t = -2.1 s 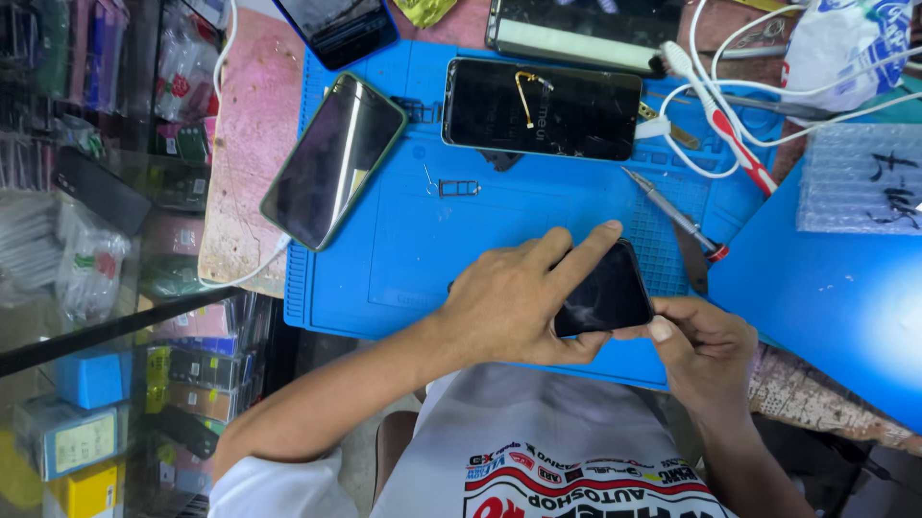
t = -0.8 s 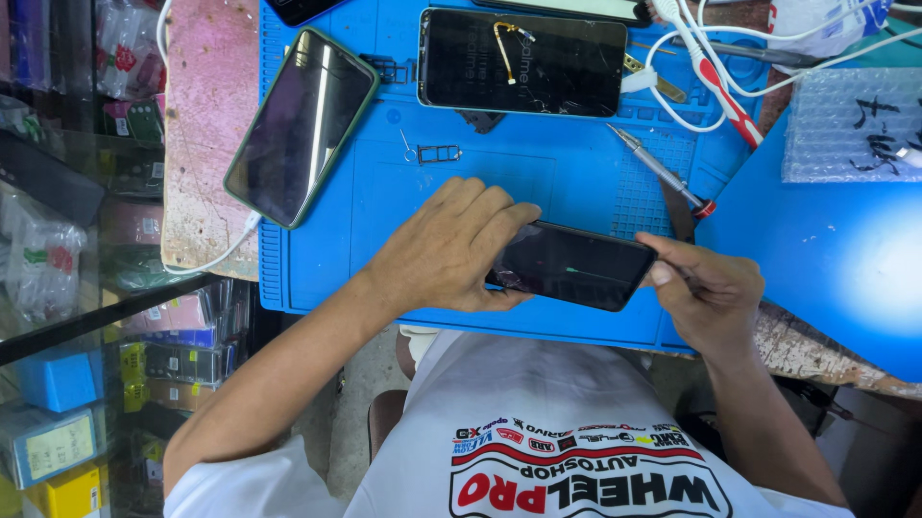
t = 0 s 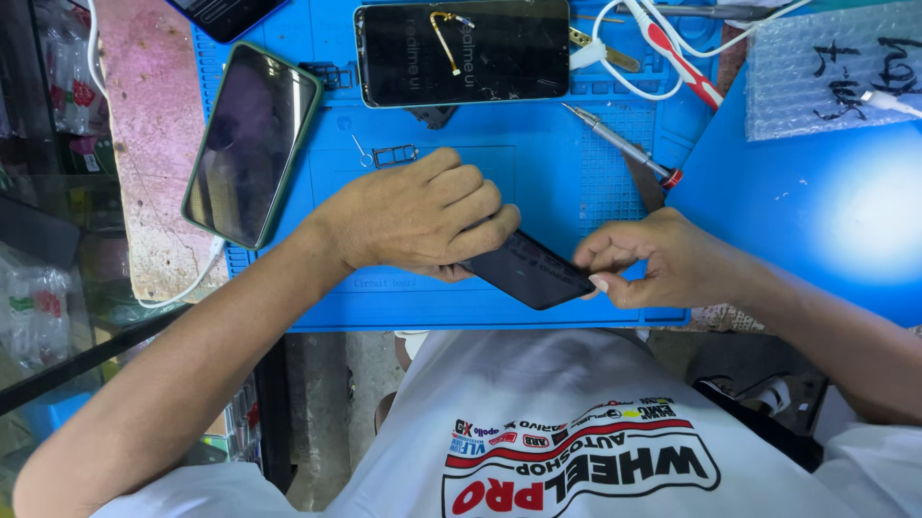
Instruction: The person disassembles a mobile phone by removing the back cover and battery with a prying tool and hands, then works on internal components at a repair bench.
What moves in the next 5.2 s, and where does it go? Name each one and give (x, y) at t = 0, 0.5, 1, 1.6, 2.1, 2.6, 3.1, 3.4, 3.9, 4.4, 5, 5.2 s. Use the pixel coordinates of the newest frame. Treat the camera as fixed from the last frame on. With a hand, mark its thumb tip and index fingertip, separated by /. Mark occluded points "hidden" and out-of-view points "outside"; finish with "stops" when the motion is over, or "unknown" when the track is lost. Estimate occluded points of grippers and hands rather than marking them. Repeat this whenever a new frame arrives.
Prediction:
black phone with cracked screen: (516, 263) (505, 178) (499, 196) (518, 210) (462, 184) (465, 185) (470, 193) (463, 190) (465, 194) (497, 187) (473, 190) (429, 213)
dark phone back cover: hidden hidden hidden hidden hidden hidden hidden hidden hidden (544, 148) (546, 185) (502, 188)
left hand: (472, 261)/(506, 210) (528, 237)/(425, 131) (539, 241)/(439, 137) (556, 256)/(464, 145) (509, 213)/(404, 130) (518, 220)/(397, 124) (508, 222)/(410, 129) (503, 219)/(401, 135) (508, 227)/(403, 138) (522, 250)/(424, 110) (492, 264)/(418, 107) (442, 270)/(416, 137)
right hand: (604, 286)/(572, 248) (570, 269)/(562, 232) (550, 250)/(552, 199) (570, 219)/(564, 163) (544, 291)/(523, 228) (535, 278)/(532, 241) (524, 276)/(531, 223) (518, 273)/(533, 217) (524, 284)/(528, 218) (602, 193)/(587, 122) (583, 149)/(559, 105) (555, 98)/(529, 70)

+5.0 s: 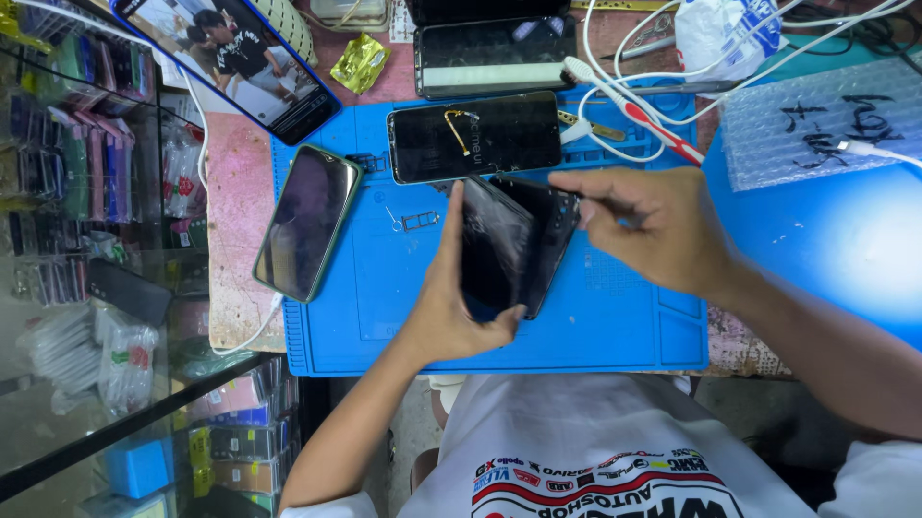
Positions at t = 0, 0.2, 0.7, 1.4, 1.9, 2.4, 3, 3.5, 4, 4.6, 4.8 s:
black phone with cracked screen: (496, 248) (460, 268) (332, 319) (482, 277) (597, 298) (610, 283) (554, 317) (564, 319) (568, 308) (574, 302) (547, 296)
dark phone back cover: (547, 237) (516, 240) (462, 247) (402, 245) stops
thin white charging cable: (879, 152) (879, 152) (879, 152) (879, 152) (879, 152) outside outside outside (916, 272) (840, 225) (840, 225)
left hand: (515, 311)/(451, 185) (471, 315)/(451, 208) (276, 340)/(330, 249) (498, 300)/(449, 220) (594, 316)/(477, 252) (568, 305)/(569, 280) (520, 324)/(509, 313) (527, 329)/(517, 317) (526, 322)/(518, 312) (547, 314)/(536, 294) (471, 330)/(469, 285)
right hand: (586, 211)/(563, 178) (559, 173)/(537, 154) (453, 168)/(432, 160) (544, 341)/(533, 284) (661, 337)/(663, 309) (908, 146)/outside (688, 356)/(693, 336) (688, 349)/(704, 339) (690, 331)/(677, 307) (634, 330)/(623, 265) (607, 305)/(595, 279)

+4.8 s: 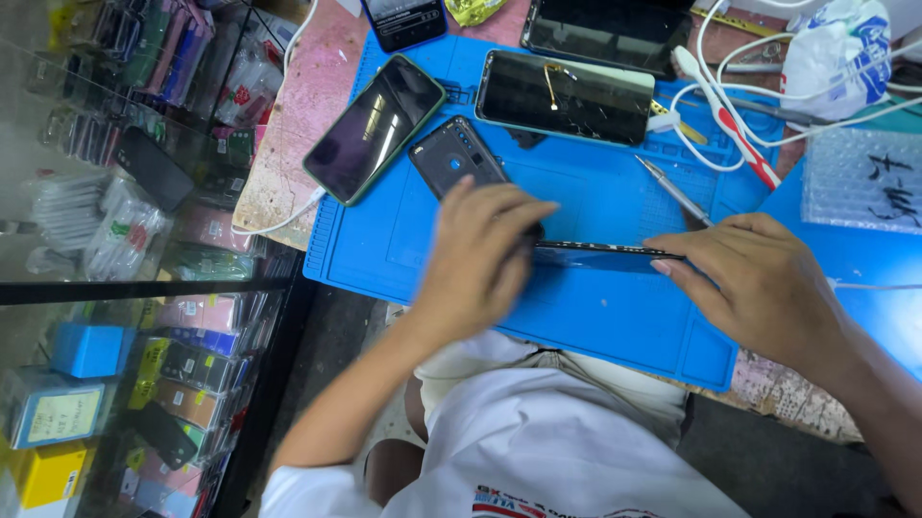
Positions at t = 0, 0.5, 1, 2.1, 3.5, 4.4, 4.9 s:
black phone with cracked screen: (602, 255) (588, 257) (569, 236) (573, 241) (570, 230) (549, 224) (572, 224)
dark phone back cover: (461, 163) (494, 180) (494, 158) stops
left hand: (524, 263)/(544, 212) (470, 225)/(488, 211) (509, 220)/(517, 198) (503, 204)/(520, 177) (493, 197)/(519, 171) (503, 200)/(524, 177) (519, 204)/(525, 171)
right hand: (659, 275)/(654, 248) (641, 278)/(635, 253) (623, 270)/(609, 204) (685, 263)/(665, 212) (681, 262)/(642, 198) (580, 242)/(571, 179) (669, 284)/(681, 201)

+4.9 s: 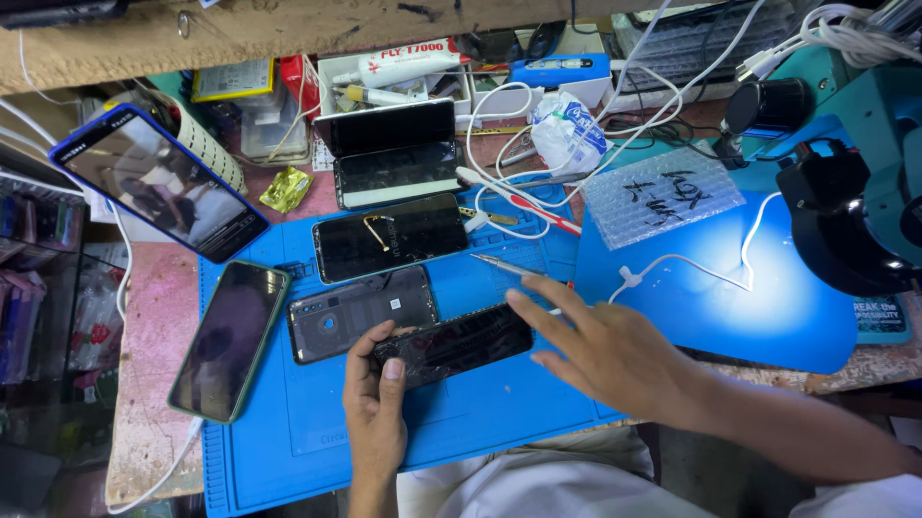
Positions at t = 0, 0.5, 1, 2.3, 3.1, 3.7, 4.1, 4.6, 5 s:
black phone with cracked screen: (454, 345) (462, 346) (457, 352) (462, 372) (449, 380) stops
thin white charging cable: (699, 266) (699, 266) (689, 271) (695, 227) (714, 215) stops
white-edged smartphone: (386, 127) (386, 127) (386, 127) (386, 127) (423, 142) (424, 139) (429, 124) stops
looped white charging cable: (497, 89) (497, 89) (497, 89) (497, 89) (499, 116) (495, 150) (486, 132) (480, 144) (469, 145)
left hand: (396, 357)/(391, 324) (415, 366)/(402, 334) (413, 374)/(396, 344) (459, 419)/(415, 344) (410, 133)/(413, 117) (415, 128)/(422, 114) (408, 134)/(414, 112) (406, 141)/(417, 117) (405, 147)/(421, 120)
right hand: (547, 364)/(521, 296) (539, 359)/(501, 307) (549, 341)/(529, 319) (572, 301)/(568, 287) (469, 144)/(477, 135) (488, 157)/(503, 141) (489, 135)/(482, 124) (483, 144)/(472, 132) (478, 152)/(465, 137)

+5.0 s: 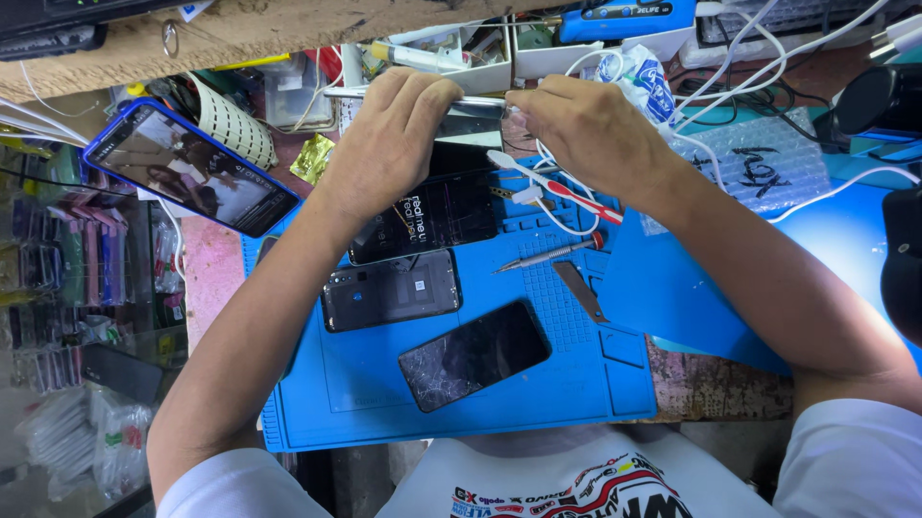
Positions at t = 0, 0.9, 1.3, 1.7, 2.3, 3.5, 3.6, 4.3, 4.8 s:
black phone with cracked screen: (474, 355) (474, 355) (474, 355) (474, 355) (474, 355) (442, 379) (444, 377) (461, 370) (512, 329)
white-edged smartphone: (454, 104) (458, 108) (461, 92) (440, 102) (469, 115) (418, 141) (409, 146) stops
thick white charging cable: hidden hidden (605, 132) (553, 175) (628, 239) (558, 384) (559, 380) (544, 349) (646, 410)
looped white charging cable: (516, 109) (550, 91) stops
left hand: (435, 120)/(453, 89) (445, 96)/(450, 75) (444, 82)/(450, 59) (437, 89)/(445, 65) (473, 109)/(470, 101) (439, 397)/(404, 365) (439, 393)/(404, 366) (442, 408)/(446, 351) (468, 429)/(444, 380)
right hand: (526, 122)/(511, 101) (598, 139)/(602, 117) (592, 156)/(587, 116) (562, 171)/(586, 163) (646, 297)/(637, 276) (493, 413)/(484, 401) (492, 413)/(482, 401) (517, 394)/(512, 380) (526, 359)/(510, 329)

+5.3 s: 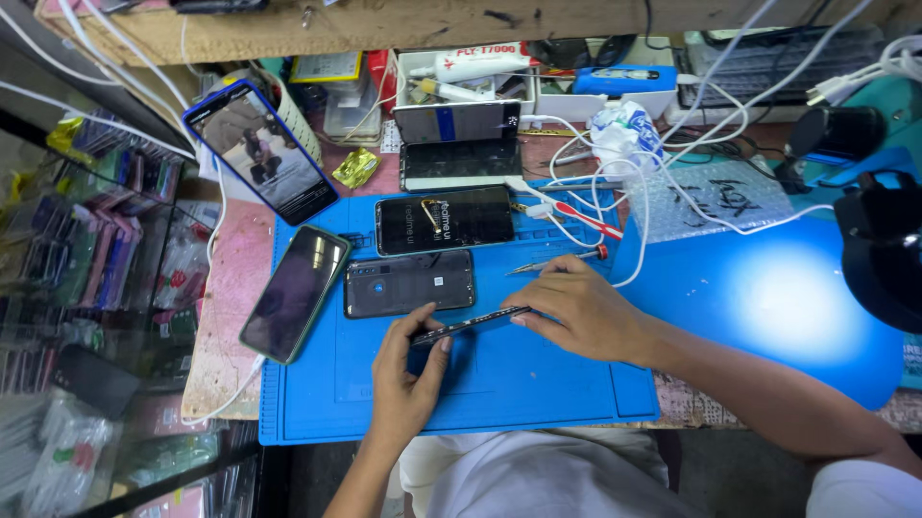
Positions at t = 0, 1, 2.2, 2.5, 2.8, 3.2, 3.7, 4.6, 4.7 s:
black phone with cracked screen: (470, 324) (475, 313) (485, 311) (482, 306) (484, 311) (482, 311) (481, 310) (486, 311) (479, 316)
left hand: (449, 341)/(433, 304) (435, 331)/(427, 299) (427, 324)/(432, 304) stops
right hand: (519, 328)/(510, 311) (538, 325)/(528, 281) (540, 111)/(509, 79) (538, 108)/(511, 81) (536, 103)/(512, 79) (549, 119)/(521, 80) (549, 124)/(523, 82) (511, 237)/(506, 193) (504, 297)/(496, 246)

